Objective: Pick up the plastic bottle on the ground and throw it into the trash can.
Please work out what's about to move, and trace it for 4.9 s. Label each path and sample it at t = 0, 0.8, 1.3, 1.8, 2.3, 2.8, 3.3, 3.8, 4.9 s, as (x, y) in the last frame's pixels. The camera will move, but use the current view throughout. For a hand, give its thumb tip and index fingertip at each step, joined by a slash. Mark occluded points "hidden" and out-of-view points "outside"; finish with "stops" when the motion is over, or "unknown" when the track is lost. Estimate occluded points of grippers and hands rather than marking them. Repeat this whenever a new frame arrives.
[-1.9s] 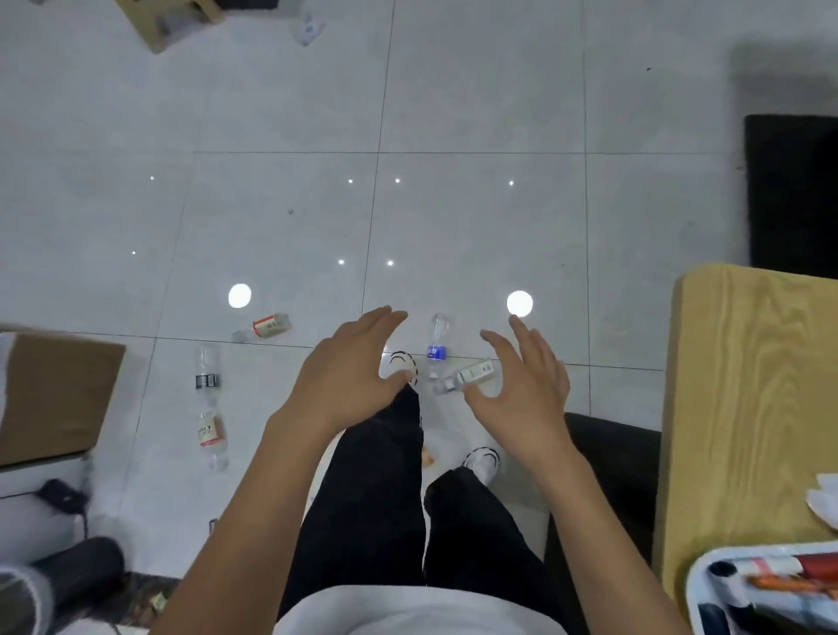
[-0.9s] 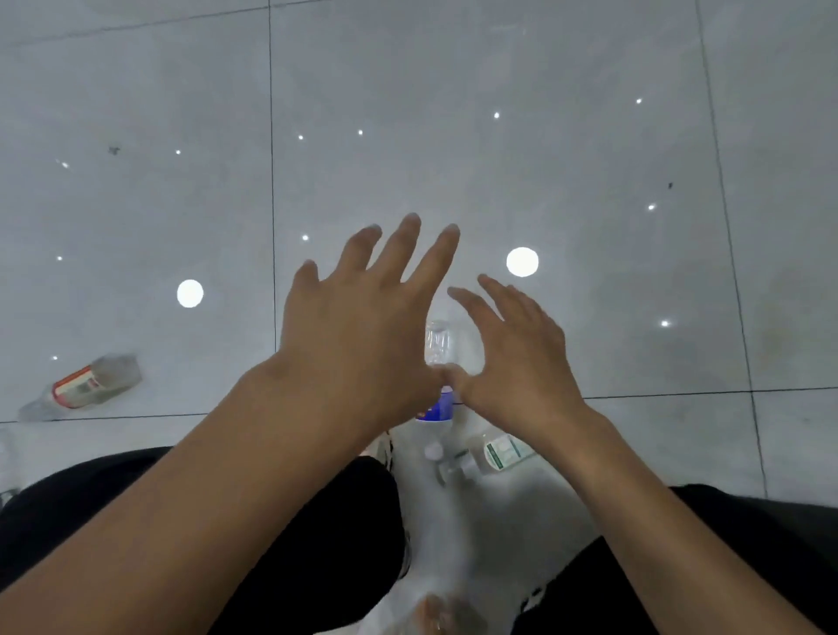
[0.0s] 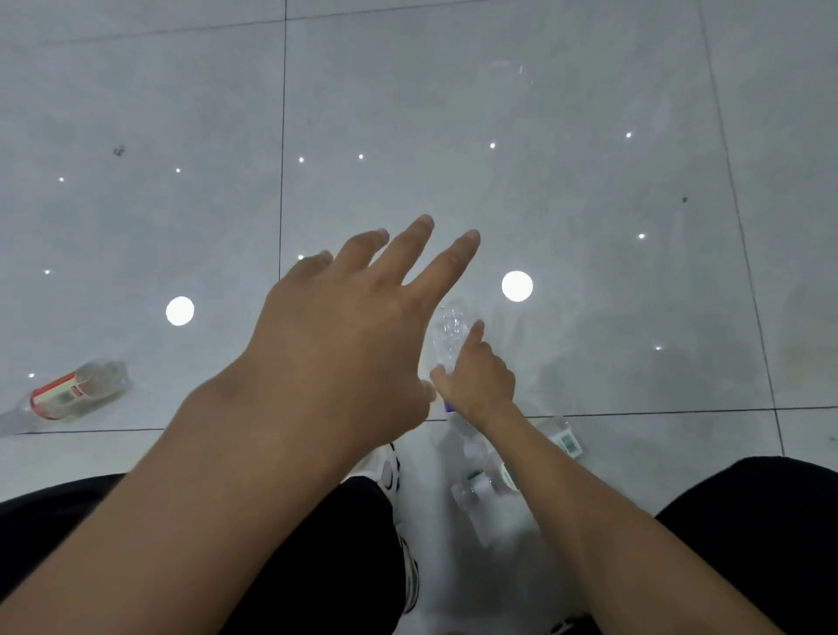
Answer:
clear plastic bottle with blue label: (457, 371) (567, 355) (584, 436) (668, 562) hidden hidden hidden hidden hidden
left hand: (450, 368)/(496, 198) (476, 283)/(592, 122) (499, 371)/(547, 226) (493, 566)/(482, 313) unknown
right hand: (435, 361)/(482, 317) (540, 304)/(577, 272) (557, 371)/(605, 335) (583, 422)/(643, 365) unknown

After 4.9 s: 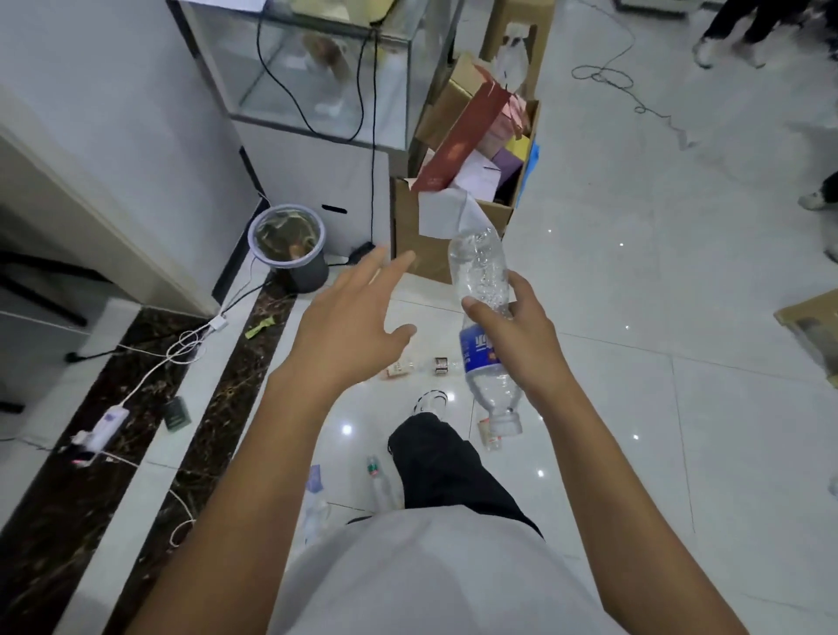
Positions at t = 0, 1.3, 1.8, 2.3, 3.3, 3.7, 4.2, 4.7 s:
clear plastic bottle with blue label: (484, 333) (330, 216) (283, 204) (276, 188) (266, 175) (267, 193) (287, 235) (294, 246)
left hand: (415, 321)/(410, 244) (261, 134)/(228, 97) (175, 135)/(145, 99) (157, 122)/(135, 89) (140, 114)/(124, 99) (171, 130)/(175, 113) (228, 209)/(221, 189) (244, 230)/(237, 207)
right hand: (471, 293)/(493, 267) (287, 142)/(287, 130) (213, 139)/(226, 134) (203, 120)/(216, 124) (210, 103)/(217, 104) (208, 124)/(221, 118) (243, 193)/(250, 187) (256, 216)/(258, 207)

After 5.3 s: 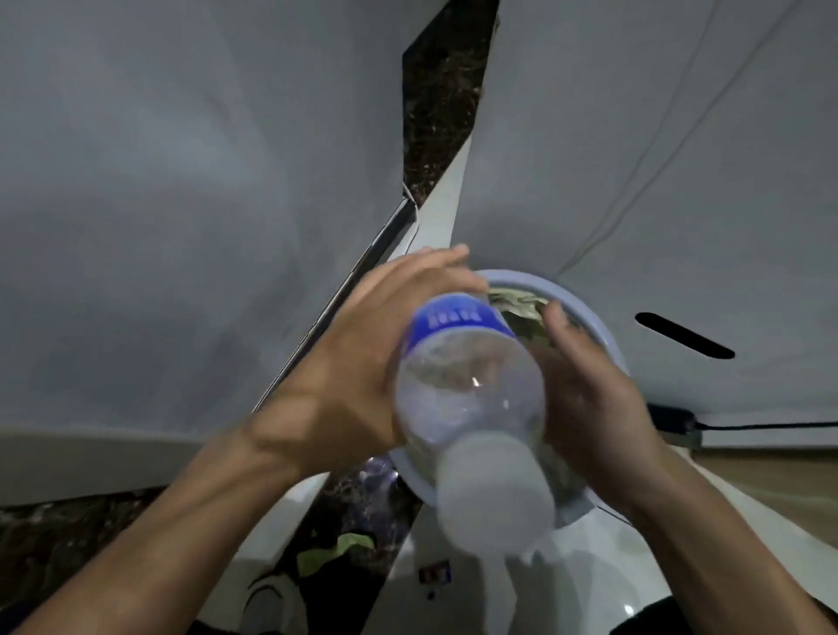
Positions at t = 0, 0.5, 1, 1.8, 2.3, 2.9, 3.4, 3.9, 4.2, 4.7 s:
clear plastic bottle with blue label: (467, 380) (467, 295) (437, 414) (437, 414) (437, 414) (437, 414) hidden hidden hidden hidden
left hand: (482, 383)/(482, 291) (505, 367)/(501, 309) (478, 336)/(452, 239) (409, 456)/(384, 316) unknown
right hand: (539, 296)/(463, 344) (617, 271)/(548, 296) (585, 279)/(532, 301) (450, 482)/(475, 377) unknown

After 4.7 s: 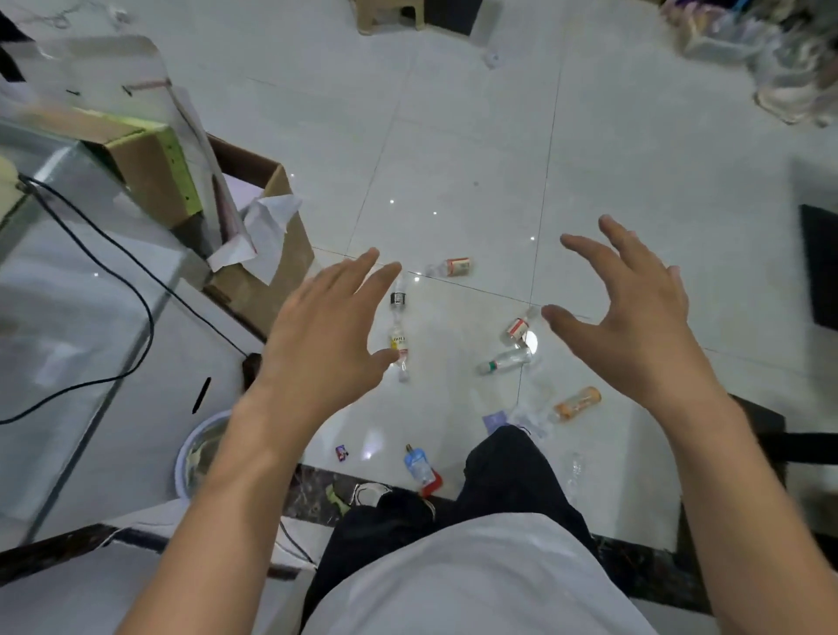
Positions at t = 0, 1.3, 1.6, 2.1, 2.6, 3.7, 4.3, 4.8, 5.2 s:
left hand: (403, 346)/(396, 252) (820, 286)/outside (826, 309)/outside (804, 277)/outside (736, 207)/(765, 140) (800, 230)/(808, 180) (696, 301)/(696, 264) (642, 343)/(632, 308) (635, 347)/(624, 314)
right hand: (547, 305)/(564, 236) outside outside outside (784, 224)/(823, 172) (837, 250)/outside (700, 307)/(717, 277) (638, 349)/(639, 321) (631, 344)/(621, 328)

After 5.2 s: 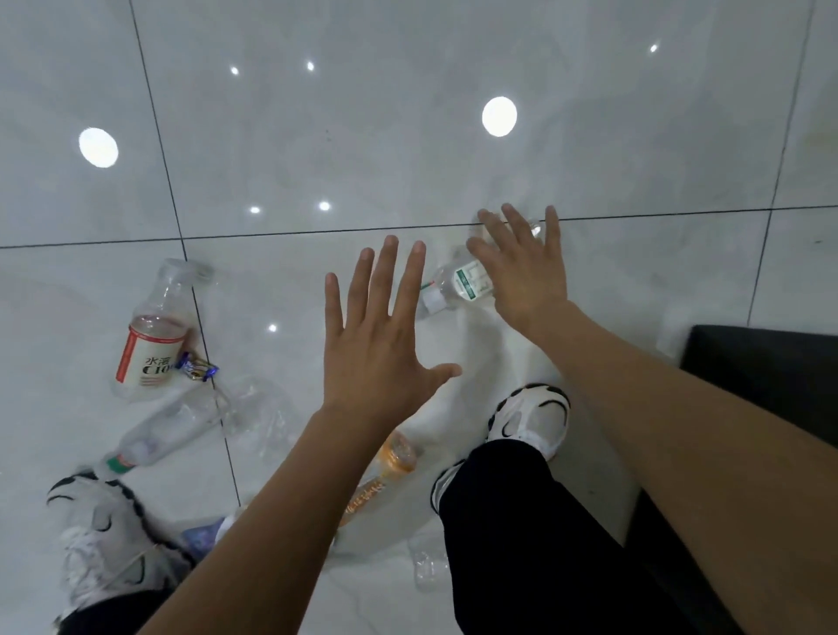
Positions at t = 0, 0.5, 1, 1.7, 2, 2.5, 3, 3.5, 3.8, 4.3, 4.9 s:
clear plastic bottle with green and white label: (471, 279) (493, 325) (404, 402) hidden hidden hidden hidden hidden hidden hidden hidden
left hand: (461, 365)/(409, 246) (467, 398)/(418, 266) (296, 603)/(117, 368) unknown
right hand: (501, 281)/(473, 231) (528, 345)/(506, 286) (413, 466)/(453, 370) unknown

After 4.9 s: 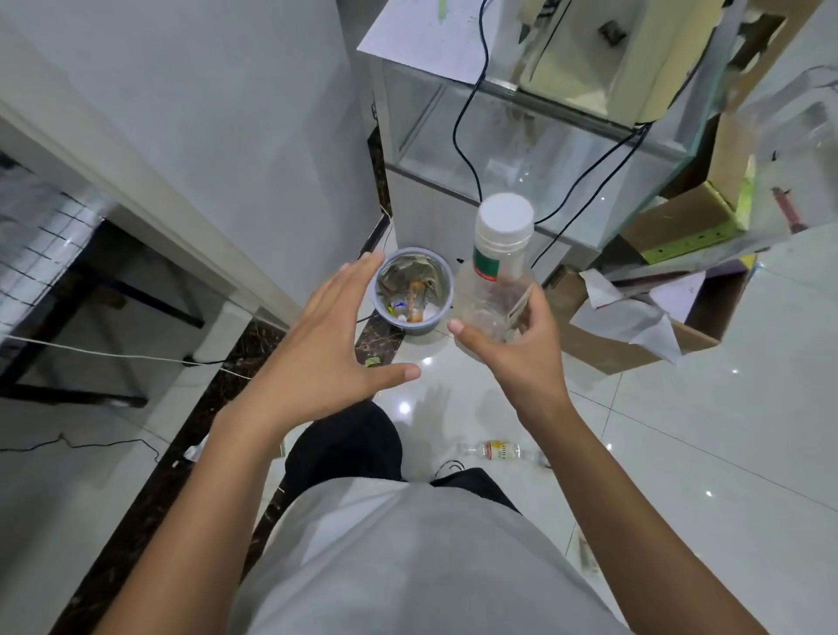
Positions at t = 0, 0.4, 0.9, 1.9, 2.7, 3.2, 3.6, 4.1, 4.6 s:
clear plastic bottle with green and white label: (495, 281) (472, 255) (392, 214) (417, 279) (425, 270) (414, 256) (423, 263) (399, 257) (400, 262)
left hand: (421, 370)/(383, 249) (378, 318)/(367, 199) (294, 221)/(304, 138) (387, 315)/(377, 277) (393, 301)/(394, 260) (387, 291)/(383, 253) (391, 294)/(388, 252) (399, 281)/(395, 264) (409, 274)/(402, 261)
right hand: (451, 325)/(490, 282) (430, 286)/(474, 246) (348, 233)/(395, 201) (392, 295)/(405, 281) (398, 279)/(416, 271) (398, 266)/(413, 254) (404, 274)/(418, 262) (402, 273)/(402, 265) (413, 274)/(421, 262)

